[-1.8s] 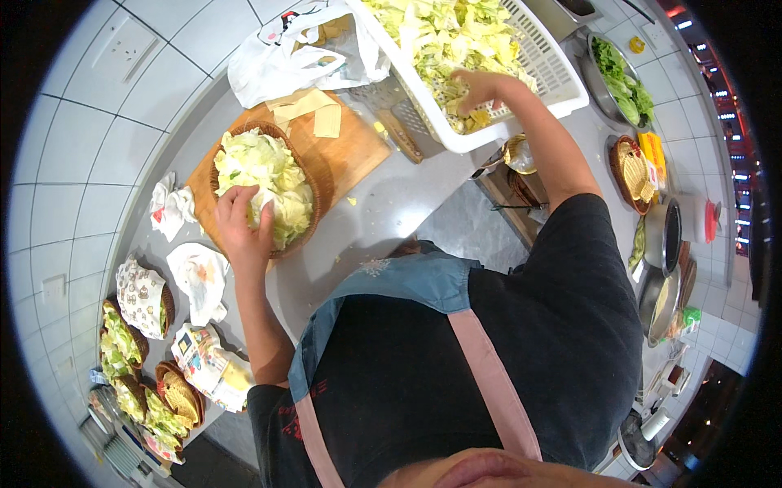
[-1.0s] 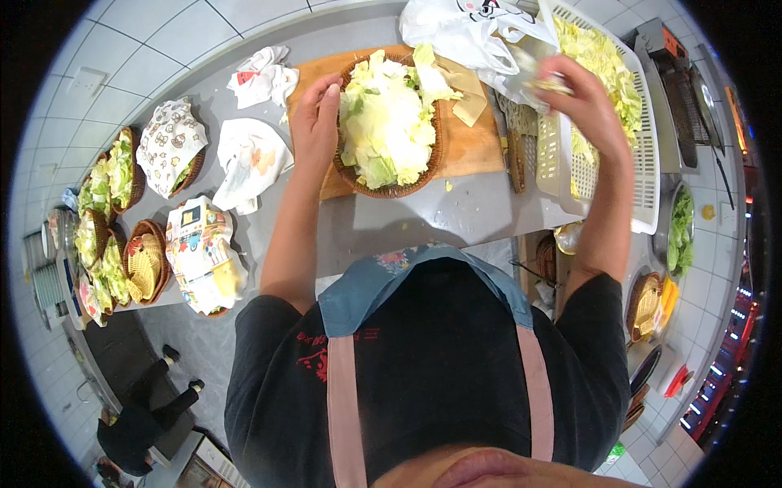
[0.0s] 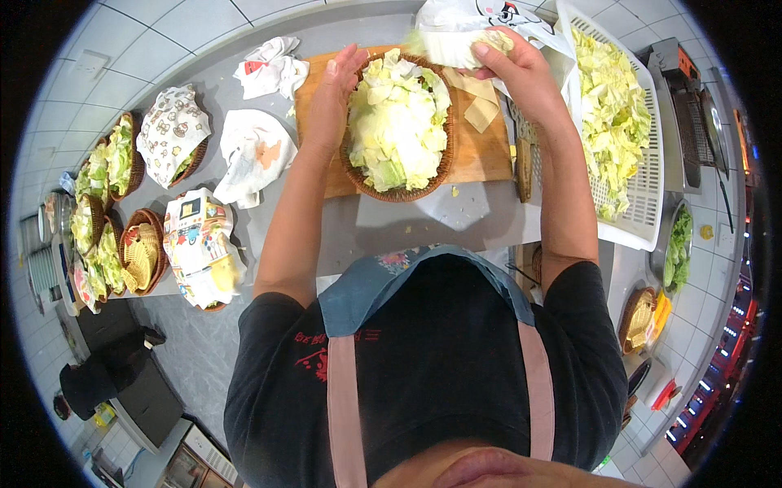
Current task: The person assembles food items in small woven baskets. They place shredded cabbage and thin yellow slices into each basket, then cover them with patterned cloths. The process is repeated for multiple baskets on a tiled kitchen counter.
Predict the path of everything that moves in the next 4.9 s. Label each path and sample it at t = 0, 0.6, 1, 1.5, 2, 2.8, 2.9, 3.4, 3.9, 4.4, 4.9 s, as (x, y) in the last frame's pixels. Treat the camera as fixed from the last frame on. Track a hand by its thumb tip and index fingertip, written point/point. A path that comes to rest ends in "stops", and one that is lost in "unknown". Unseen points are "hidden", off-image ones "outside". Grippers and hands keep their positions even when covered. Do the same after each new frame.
large pale cabbage leaf: (457, 48) (413, 88) (406, 91) (406, 91) (406, 91) hidden hidden hidden hidden hidden hidden
left hand: (332, 59)/(353, 45) (380, 86)/(378, 64) (367, 80)/(367, 62) (412, 61)/(407, 56) (323, 106)/(328, 92) (372, 150)/(367, 137) (363, 149)/(358, 137) (397, 107)/(375, 72) (329, 107)/(319, 92) (319, 117)/(317, 106) (318, 128)/(318, 120)
right hand: (473, 48)/(467, 45) (437, 78)/(445, 69) (427, 73)/(430, 64) (432, 58)/(421, 50) (471, 95)/(464, 81) (413, 171)/(426, 158) (419, 171)/(430, 159) (427, 91)/(432, 69) (479, 102)/(483, 105) (507, 116)/(513, 106) (579, 153)/(579, 151)

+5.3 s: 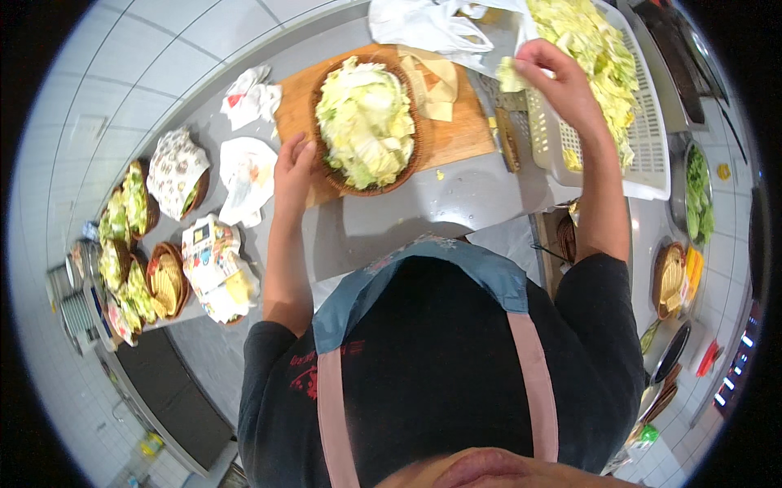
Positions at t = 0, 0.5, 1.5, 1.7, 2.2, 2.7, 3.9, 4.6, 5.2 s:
small cabbage piece: (511, 76) (373, 94) hidden hidden hidden hidden hidden hidden hidden
white cabbage piece: hidden hidden hidden hidden hidden (580, 116) (347, 139) (354, 158) (354, 158)
thin yellow tofu skin strip: (417, 83) (417, 83) (417, 83) (417, 83) (417, 83) (417, 83) (417, 83) (417, 83) (438, 68)
left hand: (308, 143)/(304, 134) (313, 145)/(308, 135) (345, 128)/(339, 118) (325, 133)/(322, 122) (354, 163)/(348, 144) (332, 160)/(327, 141) (362, 146)/(341, 131) (323, 152)/(319, 135) (324, 168)/(317, 147)
right hand: (515, 63)/(518, 65) (382, 92)/(381, 87) (452, 84)/(460, 67) (536, 60)/(540, 52) (561, 151)/(560, 141) (575, 130)/(577, 116) (378, 126)/(373, 116) (472, 84)/(472, 84) (457, 84)/(462, 84)

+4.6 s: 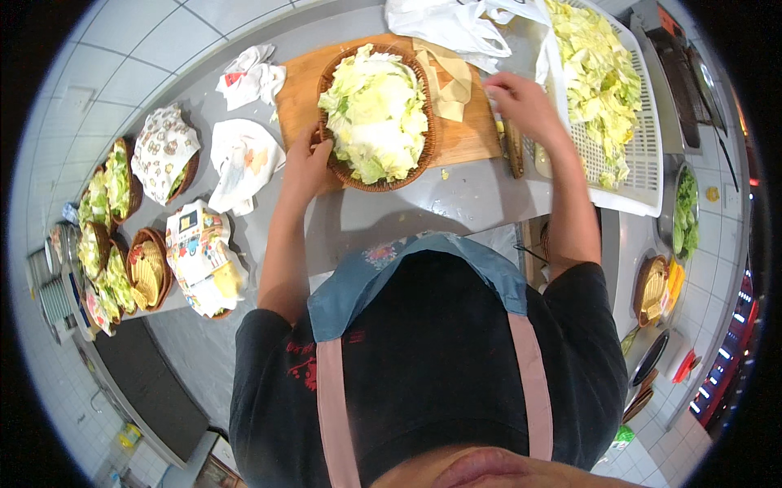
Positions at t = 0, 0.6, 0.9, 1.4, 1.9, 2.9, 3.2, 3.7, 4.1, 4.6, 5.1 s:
thin yellow tofu skin strip: (450, 67) (452, 66) (454, 67) (478, 57) (345, 56) (374, 84) stops
thin yellow tofu skin strip: (448, 107) (448, 107) (448, 107) (448, 107) (448, 107) (448, 107) (448, 107) (448, 107) (448, 107) (461, 118) (395, 146)
left hand: (326, 141)/(322, 122) (326, 158)/(319, 135) (312, 163)/(300, 142) (310, 119)/(297, 91) (337, 95)/(319, 34) (322, 103)/(320, 110) (315, 103)/(311, 104) (358, 103)/(359, 85) (328, 109)/(325, 93) (371, 113)/(379, 97) (359, 167)/(370, 155)
right hand: (489, 88)/(487, 87) (467, 85)/(472, 84) (470, 91)/(481, 93) (476, 39)/(476, 36) (376, 30)/(382, 29) (423, 78)/(430, 75) (469, 82)/(473, 83) (384, 95)/(384, 82) (459, 91)/(463, 82) (468, 116)/(470, 116) (446, 129)/(435, 119)

